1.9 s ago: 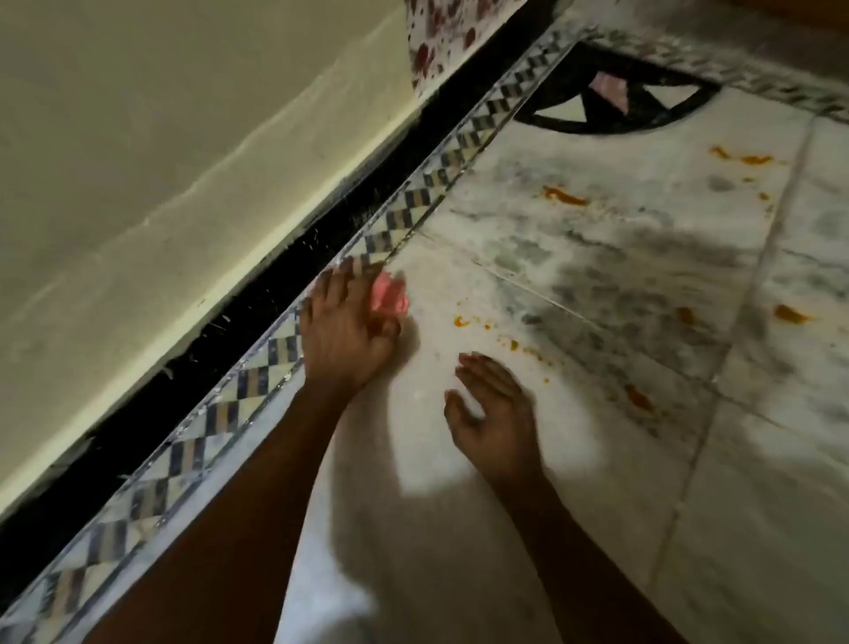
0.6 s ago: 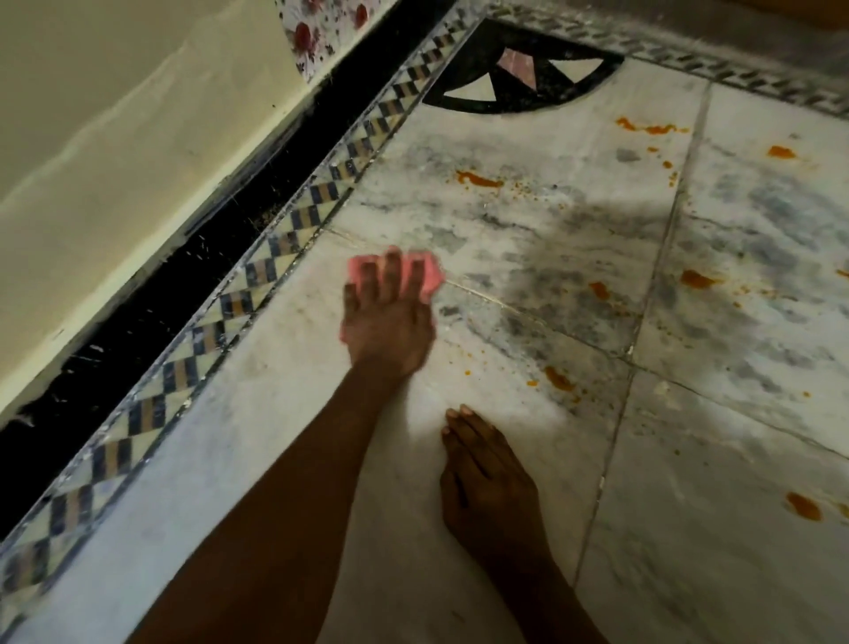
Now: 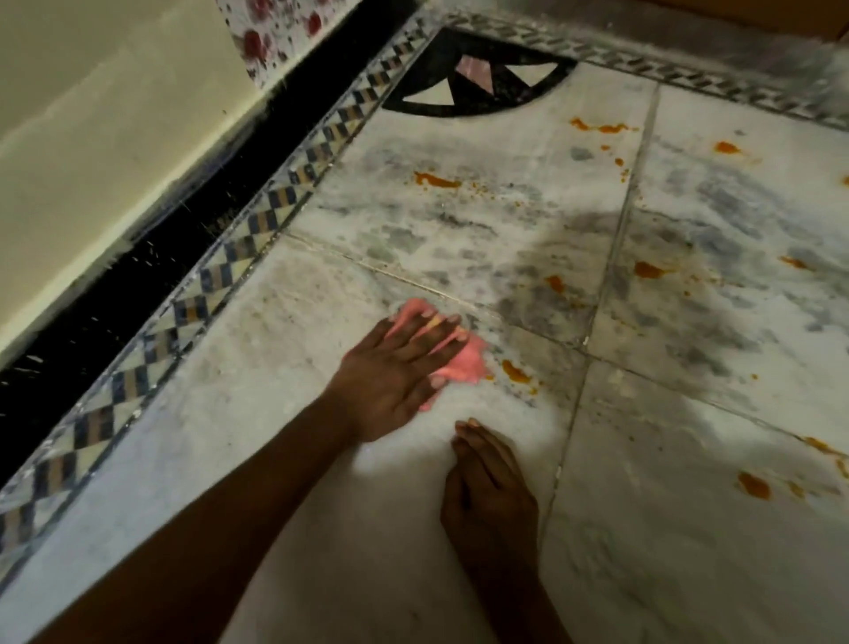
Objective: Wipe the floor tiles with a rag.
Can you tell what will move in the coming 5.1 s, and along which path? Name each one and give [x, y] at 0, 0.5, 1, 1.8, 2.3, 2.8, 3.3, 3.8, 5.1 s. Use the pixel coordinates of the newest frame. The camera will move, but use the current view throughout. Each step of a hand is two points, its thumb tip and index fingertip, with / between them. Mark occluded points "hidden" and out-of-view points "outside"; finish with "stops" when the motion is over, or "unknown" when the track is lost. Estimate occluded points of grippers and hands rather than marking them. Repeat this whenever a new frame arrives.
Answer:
pink rag: [434, 349] [462, 344] [453, 392] [449, 365] [483, 415] [504, 412] [478, 345] [468, 326] [441, 314]
left hand: [436, 376]/[455, 334] [418, 304]/[425, 270] [315, 327]/[315, 283] [319, 326]/[316, 290] [320, 325]/[315, 290] [324, 317]/[316, 293] [319, 314]/[313, 290] [309, 310]/[293, 279] [314, 314]/[297, 282]
right hand: [467, 460]/[459, 436] [503, 429]/[506, 406] [398, 408]/[405, 350] [395, 377]/[414, 321] [432, 428]/[448, 366] [451, 421]/[470, 362] [428, 357]/[449, 304] [418, 325]/[444, 280] [390, 332]/[403, 281]

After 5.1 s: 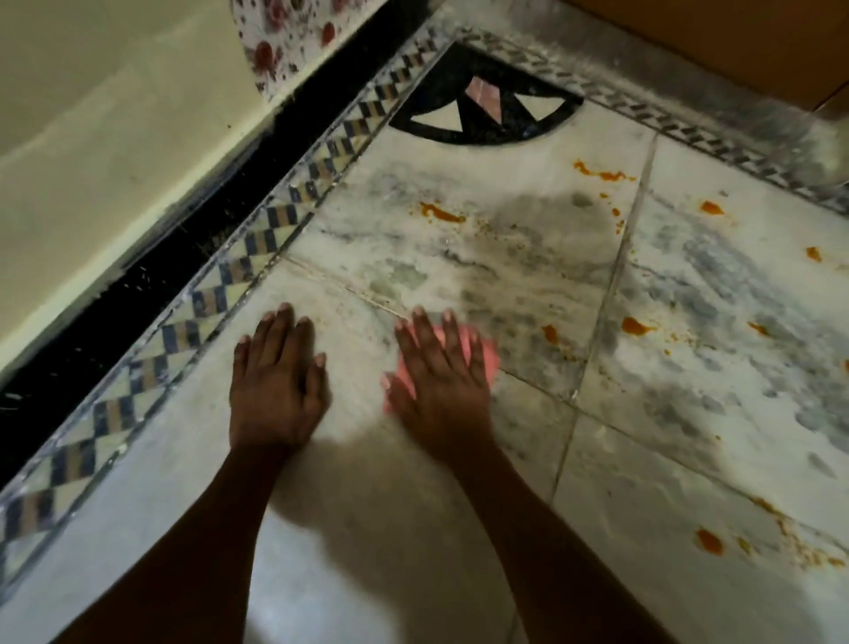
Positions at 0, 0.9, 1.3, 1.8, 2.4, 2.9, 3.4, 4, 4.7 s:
pink rag: [444, 364] [504, 348] [544, 376] [555, 405] [632, 551] [707, 555] [714, 530] [782, 507] [820, 561]
left hand: [318, 357]/[300, 319] [334, 368]/[311, 335] [454, 503]/[427, 455] [453, 504]/[425, 455] [486, 555]/[448, 495] [634, 642]/[568, 532] [615, 520]/[585, 469] stops
right hand: [393, 378]/[409, 326] [456, 350]/[471, 302] [497, 373]/[521, 329] [507, 413]/[523, 358] [591, 579]/[583, 506] [657, 596]/[647, 525] [673, 554]/[662, 492] [740, 501]/[760, 457] [772, 592]/[775, 533]

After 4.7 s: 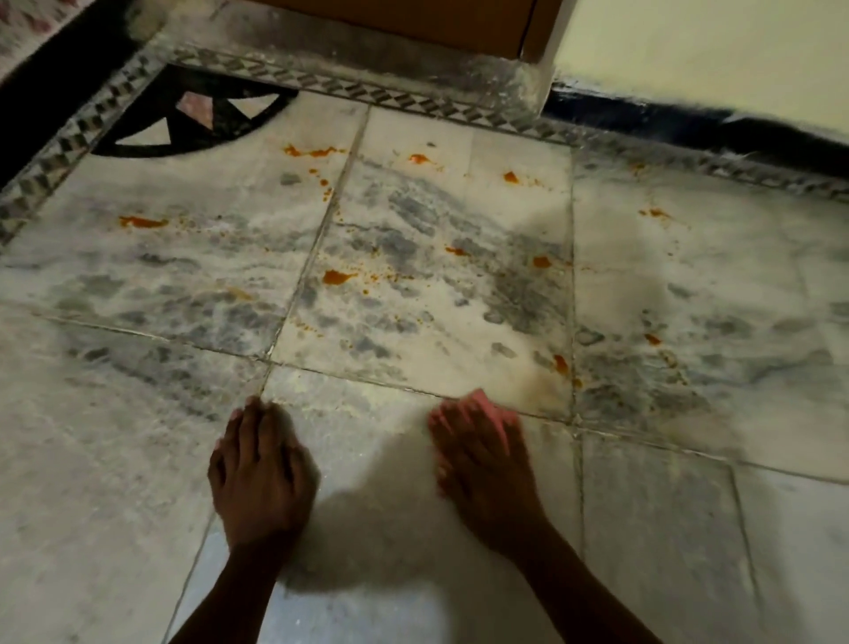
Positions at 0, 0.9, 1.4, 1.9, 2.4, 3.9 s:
pink rag: [478, 428] [569, 421] [605, 411] [595, 393] [588, 390] [492, 370]
left hand: [289, 448]/[264, 412] [296, 449]/[269, 412] [295, 449]/[271, 412] [292, 449]/[267, 412] [291, 448]/[269, 411] [391, 472]/[373, 427]
right hand: [444, 467]/[440, 416] [532, 421]/[552, 382] [577, 388]/[608, 370] [554, 366]/[590, 353] [550, 357]/[573, 346] [460, 397]/[455, 356]

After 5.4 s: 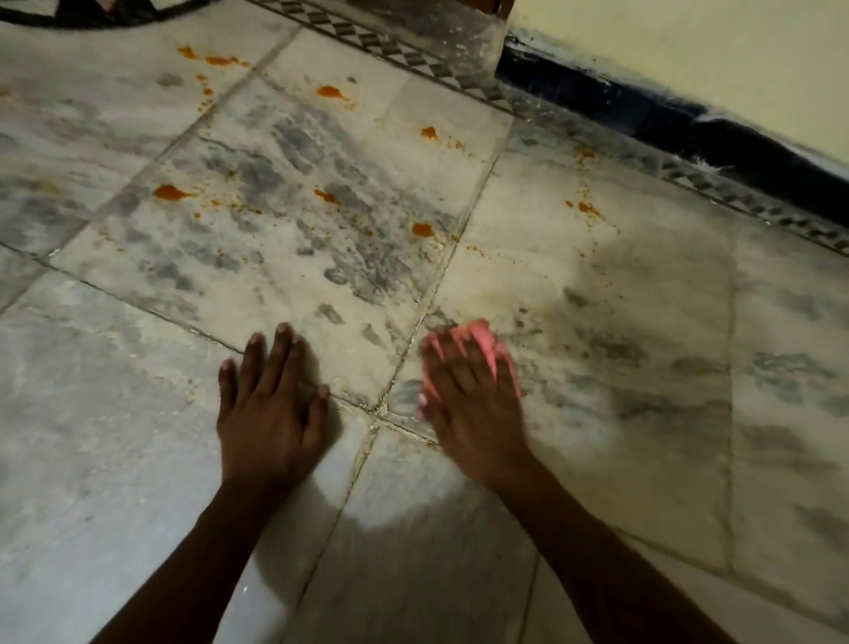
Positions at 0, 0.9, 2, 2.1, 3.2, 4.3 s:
pink rag: [468, 369] [521, 445] [504, 438] [541, 422] hidden [436, 282]
left hand: [320, 386]/[292, 336] [341, 404]/[316, 351] [353, 379]/[338, 335] [350, 379]/[337, 335] [346, 370]/[334, 324] [335, 370]/[326, 329]
right hand: [428, 392]/[435, 341] [474, 461]/[487, 406] [456, 472]/[461, 415] [497, 442]/[509, 391] unknown

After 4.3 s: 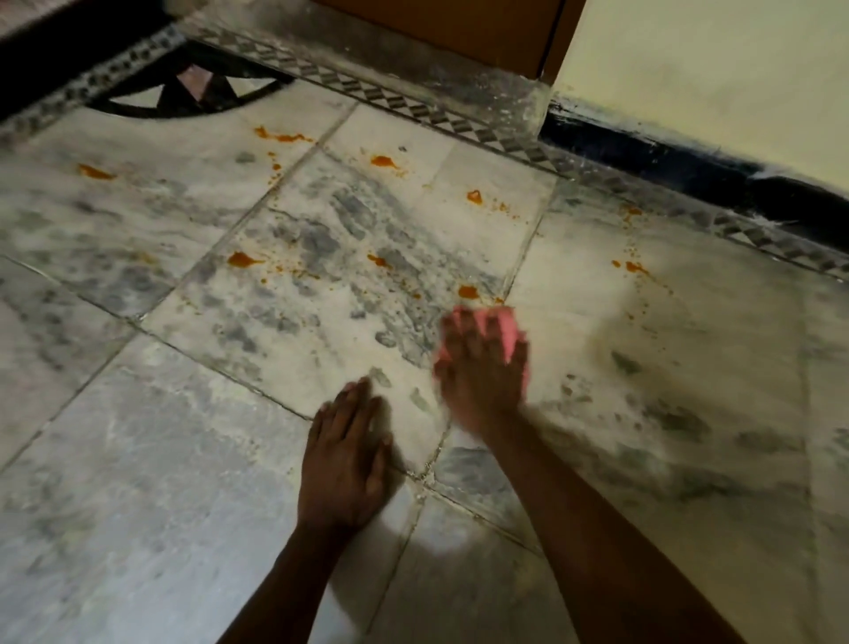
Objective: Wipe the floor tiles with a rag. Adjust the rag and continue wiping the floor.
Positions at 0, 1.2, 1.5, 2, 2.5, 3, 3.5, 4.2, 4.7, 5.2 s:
pink rag: [483, 348] [384, 282] [336, 309] [341, 290] [326, 284] [296, 310] [251, 317] [211, 340] [270, 311] [260, 252]
left hand: [385, 438]/[376, 395] [262, 357]/[241, 327] [258, 361]/[233, 325] [250, 361]/[213, 331] [250, 367]/[219, 334] [242, 361]/[227, 337] [187, 336]/[219, 344] [188, 354]/[166, 348] [127, 327]/[89, 308] [86, 321]/[61, 298]
right hand: [443, 356]/[449, 317] [346, 290]/[365, 258] [314, 350]/[305, 308] [316, 314]/[317, 275] [296, 306]/[295, 267] [314, 283]/[290, 275] [273, 296]/[261, 284] [223, 319]/[237, 322] [245, 333]/[260, 296] [231, 268]/[252, 238]

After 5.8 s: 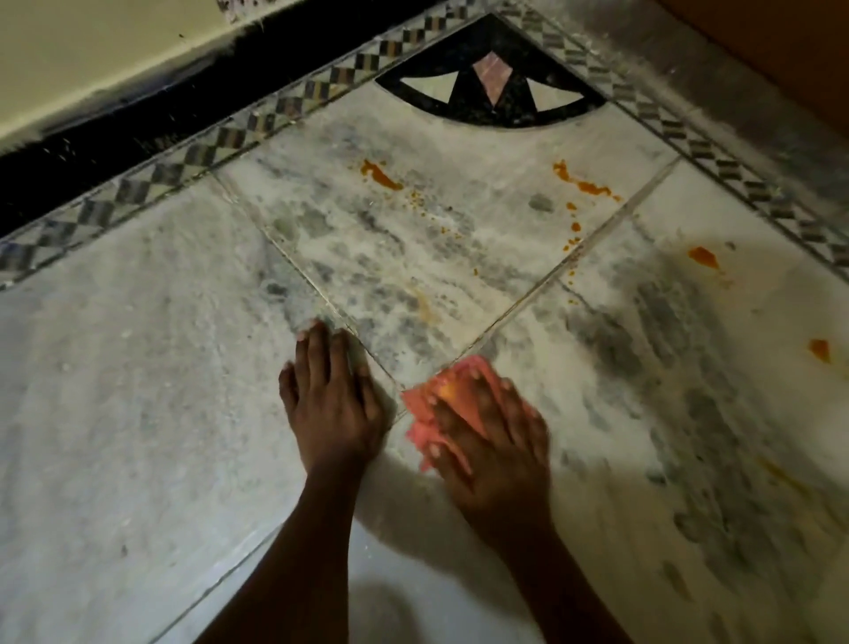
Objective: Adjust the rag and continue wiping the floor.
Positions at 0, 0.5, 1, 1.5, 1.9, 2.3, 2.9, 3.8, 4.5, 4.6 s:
pink rag: [464, 412] [487, 404] [481, 353] [482, 314] [443, 283] [415, 239] [417, 157] [402, 141] [297, 123] [288, 163]
left hand: [361, 373]/[333, 333] [363, 376]/[332, 331] [364, 377]/[334, 331] [317, 316]/[303, 278] [299, 242]/[269, 208] [296, 239]/[268, 209] [301, 247]/[273, 214] stops
right hand: [443, 445]/[441, 398] [461, 446]/[462, 397] [460, 381]/[470, 342] [463, 330]/[478, 300] [423, 306]/[436, 267] [397, 267]/[405, 229] [388, 170]/[408, 147] [381, 160]/[395, 139] [279, 139]/[279, 107] [284, 190]/[269, 162]

